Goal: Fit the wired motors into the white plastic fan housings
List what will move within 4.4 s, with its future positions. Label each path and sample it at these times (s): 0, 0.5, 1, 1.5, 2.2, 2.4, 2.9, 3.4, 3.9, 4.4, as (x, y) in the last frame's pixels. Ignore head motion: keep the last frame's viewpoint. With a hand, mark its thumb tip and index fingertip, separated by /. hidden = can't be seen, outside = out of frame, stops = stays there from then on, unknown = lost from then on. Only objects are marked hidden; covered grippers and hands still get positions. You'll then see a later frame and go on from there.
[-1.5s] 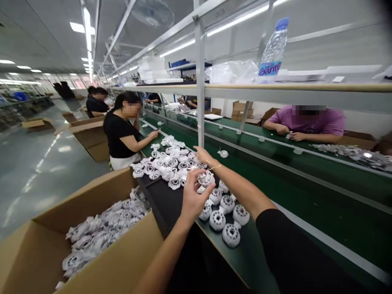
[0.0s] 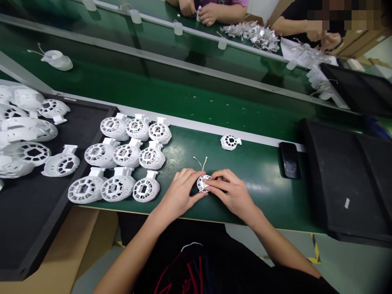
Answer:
wired motor in white base: (204, 184) (205, 182) (198, 183) (200, 185) (199, 197) (186, 213) (227, 172) (196, 107) (181, 75) (181, 75)
white plastic fan housing: (230, 142) (230, 142) (222, 163) (202, 182) (201, 191) (195, 197) (220, 168) (197, 111) (181, 74) (181, 74)
small white wired motor: hidden hidden hidden (163, 46) (163, 46) (163, 46) (163, 46) (163, 46) (163, 46) (230, 40)
left hand: (207, 192)/(206, 175) (206, 192)/(207, 176) (201, 189)/(200, 163) (202, 192)/(199, 162) (197, 191)/(200, 176) (199, 188)/(199, 175) (216, 171)/(212, 155) (199, 103)/(196, 95) (182, 53)/(176, 46) (213, 70)/(211, 64)
right hand: (210, 189)/(203, 183) (220, 168)/(215, 163) (218, 173)/(218, 154) (202, 197)/(201, 174) (199, 198)/(197, 180) (201, 204)/(196, 181) (215, 177)/(223, 143) (227, 150)/(229, 138) (221, 149)/(220, 140) unknown

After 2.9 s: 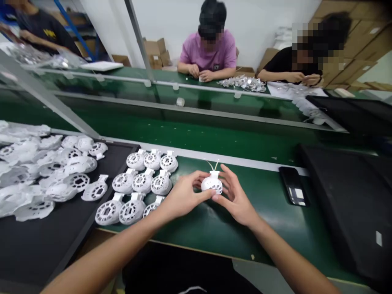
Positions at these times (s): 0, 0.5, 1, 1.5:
wired motor in white base: (211, 187) (195, 142) (187, 119) (187, 119)
white plastic fan housing: (211, 185) (197, 144) (187, 119) (187, 119)
small white wired motor: (180, 102) (180, 102) (180, 102) (220, 96)
left hand: (215, 191)/(212, 177) (203, 134)/(201, 128) (190, 100)/(186, 96) (212, 111)/(210, 107)
right hand: (214, 196)/(220, 167) (228, 172)/(229, 162) (223, 172)/(222, 164) unknown

